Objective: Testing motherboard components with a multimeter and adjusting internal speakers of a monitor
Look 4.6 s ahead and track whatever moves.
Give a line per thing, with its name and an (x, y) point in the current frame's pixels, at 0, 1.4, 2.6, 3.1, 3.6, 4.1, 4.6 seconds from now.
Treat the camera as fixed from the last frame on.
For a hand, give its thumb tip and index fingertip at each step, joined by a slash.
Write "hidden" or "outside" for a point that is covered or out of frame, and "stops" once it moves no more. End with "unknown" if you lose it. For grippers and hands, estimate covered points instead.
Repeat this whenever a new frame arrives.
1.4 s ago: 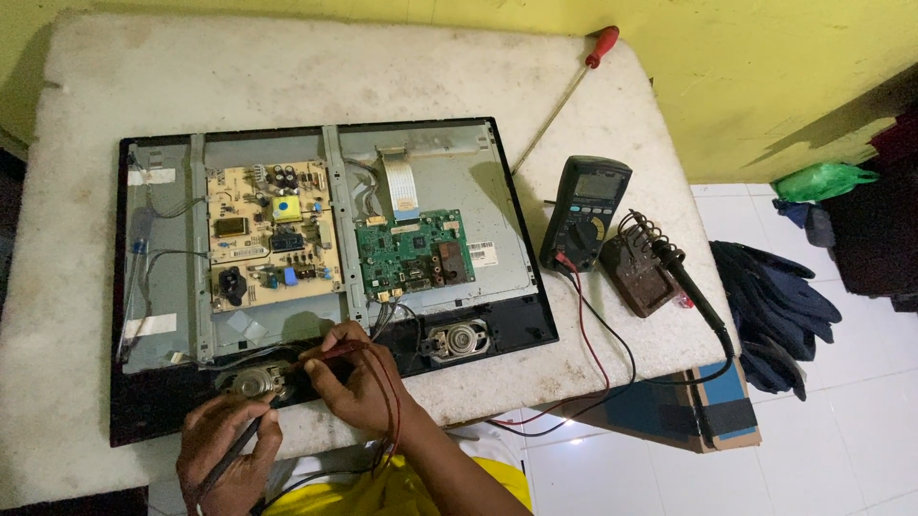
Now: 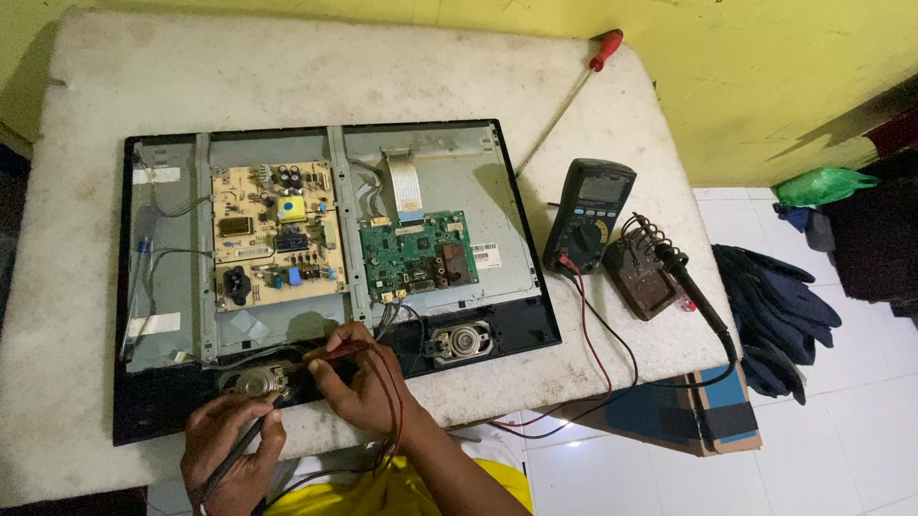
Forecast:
black multimeter probe: (235, 453) (234, 451) (322, 479) (396, 500) stops
red multimeter probe: (327, 355) (327, 355) (485, 442) hidden hidden hidden (483, 449)
left hand: (272, 413)/(267, 408) (271, 412)/(267, 406) (299, 468)/(321, 446) (430, 362)/(438, 329) (432, 364)/(426, 349) (447, 364)/(441, 329) (446, 362)/(444, 340)
right hand: (315, 363)/(329, 350) (315, 364)/(329, 350) (527, 450)/(513, 429) (487, 466)/(478, 448) (495, 463)/(481, 444) (502, 453)/(496, 436) (496, 348)/(511, 333)

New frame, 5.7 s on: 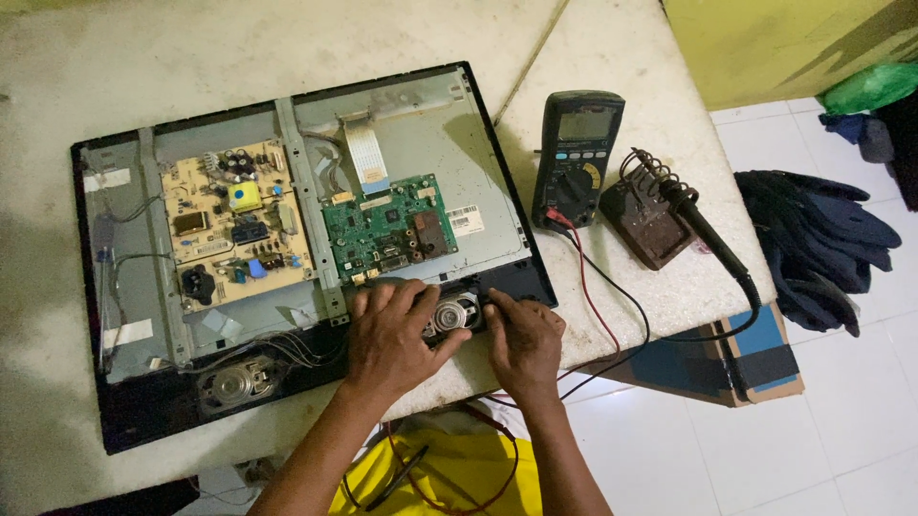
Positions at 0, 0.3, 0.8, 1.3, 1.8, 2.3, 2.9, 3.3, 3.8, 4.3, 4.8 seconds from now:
small oval speaker: (450, 315) (453, 313) (460, 312) (459, 313) (460, 313) (453, 305) (376, 296) (385, 298) (383, 298) (378, 300) (374, 297)
left hand: (465, 330)/(440, 289) (473, 331)/(452, 288) (487, 334)/(464, 283) (478, 331)/(467, 285) (484, 329)/(468, 284) (485, 324)/(458, 278) (378, 305)/(374, 290) (349, 290)/(396, 268) (348, 287)/(391, 264) (340, 285)/(386, 256) (336, 288)/(363, 265)
right hand: (489, 310)/(490, 292) (506, 317)/(498, 297) (521, 315)/(518, 299) (492, 317)/(497, 291) (497, 309)/(498, 294) (502, 325)/(492, 297) (494, 330)/(487, 305) (486, 330)/(483, 304) (392, 346)/(390, 319) (381, 369)/(377, 330) (371, 378)/(372, 324)

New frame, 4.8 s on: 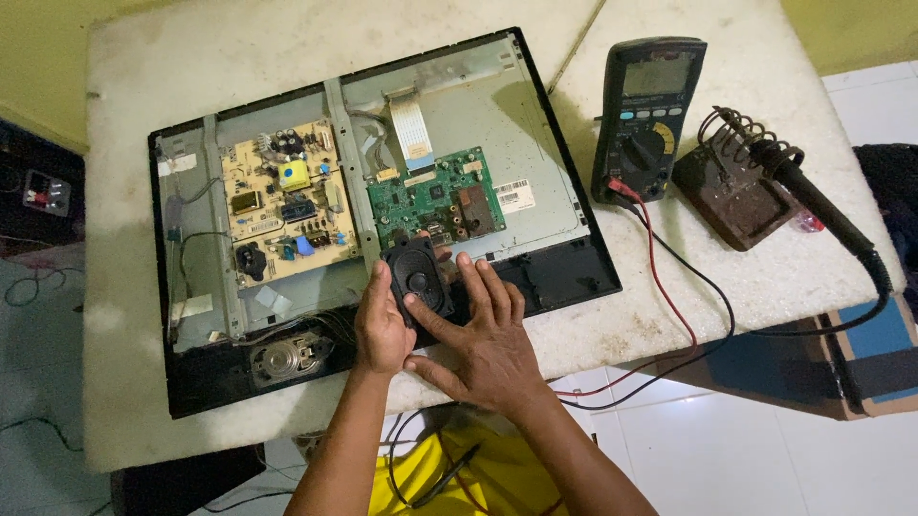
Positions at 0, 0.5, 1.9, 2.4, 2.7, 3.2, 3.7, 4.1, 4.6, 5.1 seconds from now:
small oval speaker: (417, 282) (420, 282) (457, 270) (452, 268) (451, 265) (447, 265) (448, 265) (437, 275) (437, 281) (444, 283)
left hand: (377, 271)/(405, 248) (382, 267)/(414, 248) (444, 292)/(428, 248) (441, 285)/(423, 244) (439, 285)/(421, 244) (432, 281)/(415, 249) (438, 287)/(420, 250) (421, 288)/(437, 263) (404, 285)/(424, 271) (418, 282)/(451, 260)
right hand: (407, 362)/(408, 305) (402, 361)/(402, 300) (471, 316)/(493, 259) (470, 308)/(479, 260) (467, 308)/(473, 289) (457, 315)/(456, 300) (462, 316)/(470, 299) (442, 335)/(438, 297) (428, 339)/(432, 293) (422, 334)/(452, 263)

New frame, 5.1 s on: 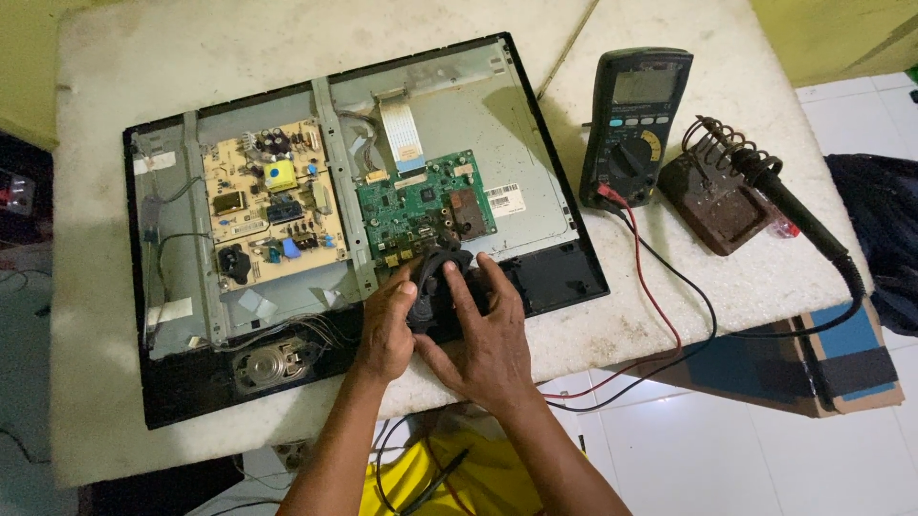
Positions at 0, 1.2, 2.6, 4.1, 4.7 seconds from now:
left hand: (411, 283)/(444, 261) (402, 280)/(434, 261) (409, 281)/(443, 258) (394, 281)/(420, 262) (400, 282)/(421, 264)
right hand: (415, 336)/(447, 264) (415, 338)/(428, 283) (412, 339)/(445, 264) (415, 351)/(421, 314) (414, 344)/(428, 307)

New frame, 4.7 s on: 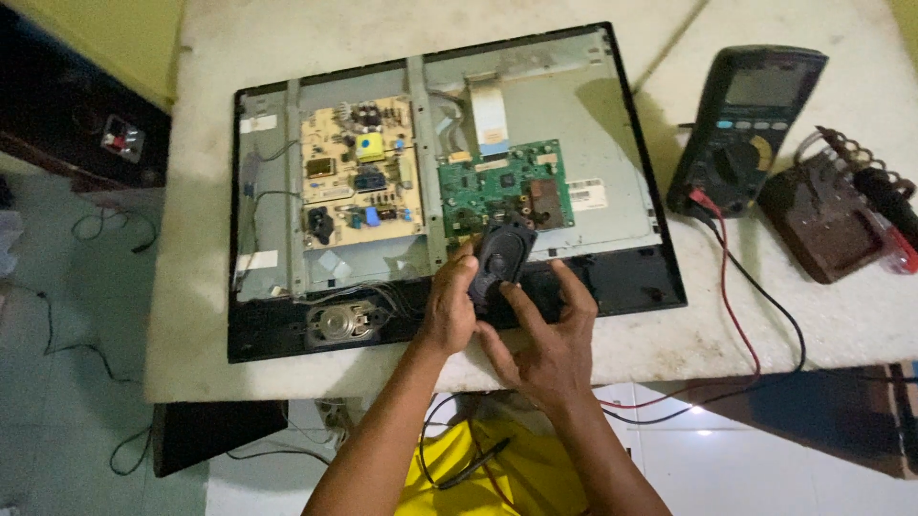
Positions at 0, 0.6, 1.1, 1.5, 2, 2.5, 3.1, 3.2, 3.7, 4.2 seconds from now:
small oval speaker: (501, 259) (499, 266) (523, 265) (553, 299) (561, 298) (556, 298) (552, 295) (554, 292) (555, 278) (553, 289)
left hand: (470, 263)/(492, 247) (462, 269)/(492, 260) (509, 288)/(525, 249) (559, 324)/(577, 285) (568, 320)/(583, 283) (550, 326)/(571, 269) (492, 297)/(505, 268) (491, 290)/(508, 263) (504, 281)/(516, 269) (502, 301)/(518, 293)
right hand: (479, 324)/(500, 289) (477, 320)/(512, 267) (667, 310)/(687, 296) (649, 305)/(658, 288) (637, 299)/(646, 280) (606, 293)/(607, 273) (593, 289)/(598, 273) (592, 285)/(600, 271) (609, 289)/(611, 264) (606, 299)/(605, 270)

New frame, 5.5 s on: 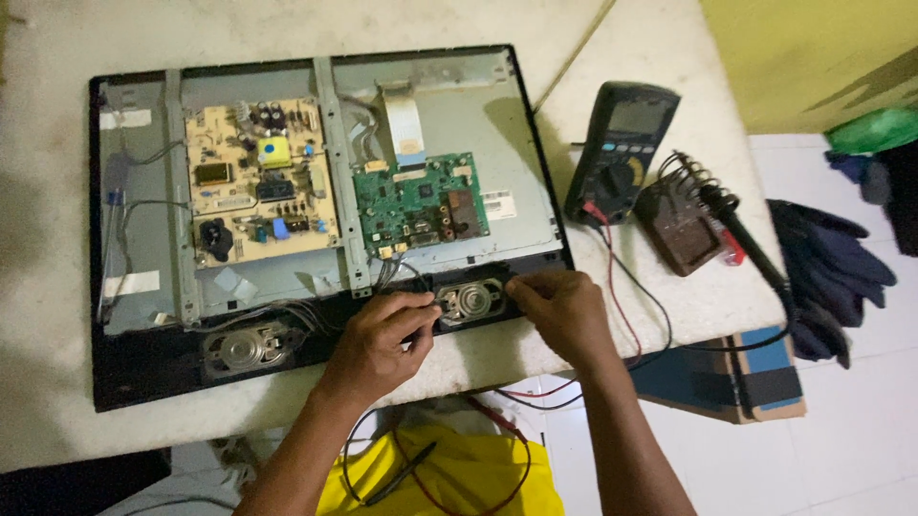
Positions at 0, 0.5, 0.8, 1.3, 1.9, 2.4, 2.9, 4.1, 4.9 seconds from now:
opened black monitor with circuit boards: (320, 219) (320, 219) (336, 210) (321, 213) (330, 200) (317, 191) stops
left hand: (431, 322)/(444, 316) (342, 365)/(340, 332) (116, 373)/(74, 353) (110, 347)/(99, 325) (116, 357)/(104, 348) (101, 359)/(79, 345) (169, 375)/(178, 347) (158, 373)/(165, 351) (148, 376)/(153, 363)
right hand: (510, 285)/(516, 286) (514, 333)/(533, 301) (500, 330)/(561, 286) (498, 324)/(546, 287) (478, 327)/(489, 318) (403, 353)/(431, 332) (262, 354)/(279, 341) (251, 351)/(274, 322) (258, 343)/(269, 330)

